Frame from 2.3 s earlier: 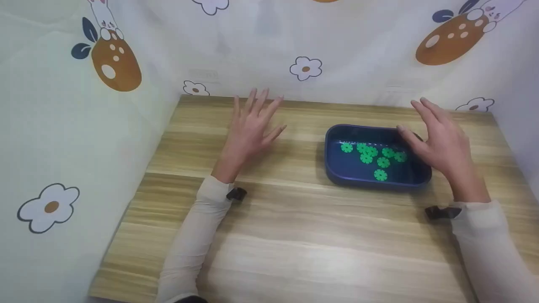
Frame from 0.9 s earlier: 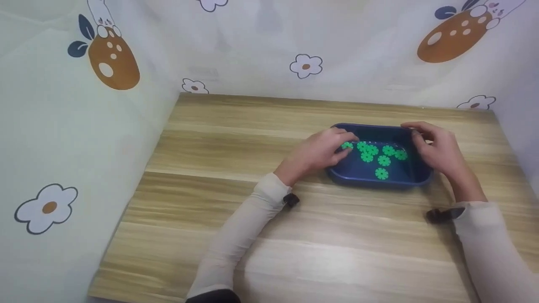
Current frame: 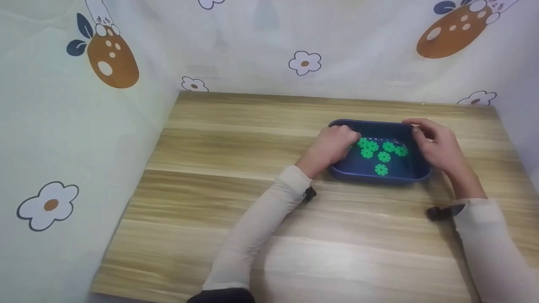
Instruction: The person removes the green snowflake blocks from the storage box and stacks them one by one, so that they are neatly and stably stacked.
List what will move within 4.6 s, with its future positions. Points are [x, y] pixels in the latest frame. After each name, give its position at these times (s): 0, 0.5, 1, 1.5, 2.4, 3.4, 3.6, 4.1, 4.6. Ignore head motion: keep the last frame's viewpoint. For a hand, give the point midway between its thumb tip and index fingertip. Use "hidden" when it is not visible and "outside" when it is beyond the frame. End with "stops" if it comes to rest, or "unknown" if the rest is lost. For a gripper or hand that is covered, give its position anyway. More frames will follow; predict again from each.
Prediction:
green snowflake block: hidden hidden hidden hidden [342, 128] [296, 146] [291, 149] stops
left hand: [348, 145] [347, 150] [345, 152] [348, 151] [345, 132] [297, 150] [292, 153] stops

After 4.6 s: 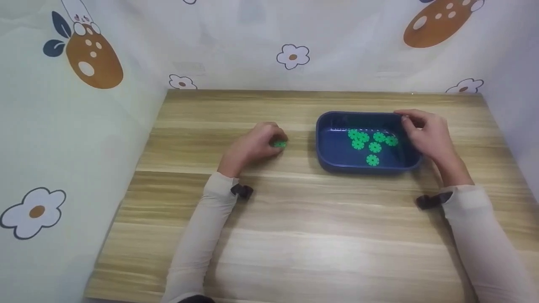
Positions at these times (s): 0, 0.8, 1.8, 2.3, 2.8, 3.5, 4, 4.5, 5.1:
green snowflake block: [373, 160] [373, 160] [373, 160] [373, 160] [371, 159] [372, 148] [368, 142] [360, 138] [332, 132]
left hand: [281, 148] [334, 147] [376, 162] [374, 165] [373, 163] [374, 153] [372, 147] [362, 143] [333, 136]

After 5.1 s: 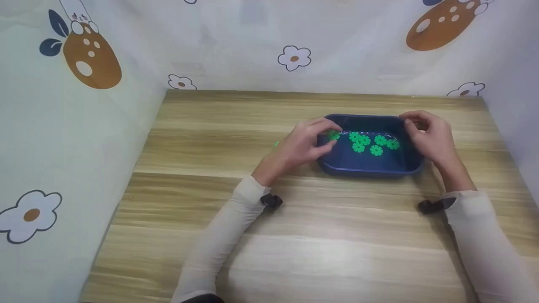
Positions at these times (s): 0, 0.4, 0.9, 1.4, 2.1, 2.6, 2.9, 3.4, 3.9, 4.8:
green snowflake block: [334, 136] [309, 130] [282, 135] [280, 144] [280, 146] [280, 146] [280, 146] [280, 146] hidden hidden
left hand: [335, 139] [310, 133] [283, 139] [280, 148] [280, 151] [280, 151] [280, 151] [280, 151] [296, 137] [337, 141]

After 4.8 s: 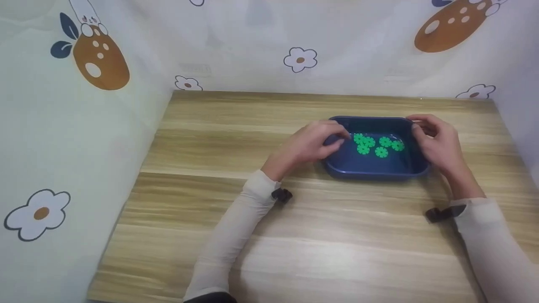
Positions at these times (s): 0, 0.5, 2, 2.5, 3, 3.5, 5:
green snowflake block: [363, 149] [363, 149] [360, 151] [361, 146] [364, 137] [354, 129] [289, 132]
left hand: [343, 144] [363, 147] [361, 156] [363, 151] [369, 140] [358, 131] [291, 134]

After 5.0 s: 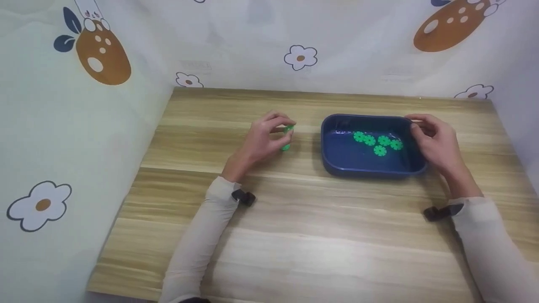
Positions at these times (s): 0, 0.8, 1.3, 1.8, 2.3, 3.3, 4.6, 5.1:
green snowflake block: [288, 129] [283, 143] stops
left hand: [290, 131] [285, 148] [286, 148] [283, 149] [282, 149] [284, 149] [348, 140] [365, 138]

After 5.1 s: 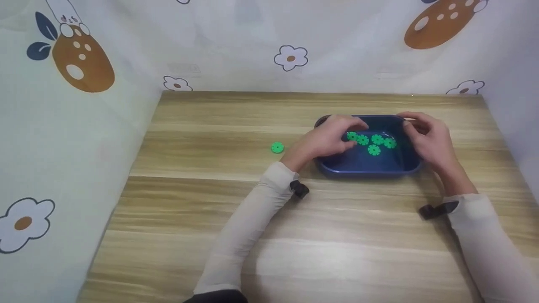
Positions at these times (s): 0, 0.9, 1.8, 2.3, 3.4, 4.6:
green snowflake block: [352, 136] [352, 136] [353, 144] [353, 144] hidden [339, 130]
left hand: [359, 139] [354, 143] [353, 148] [350, 150] [353, 145] [343, 133]

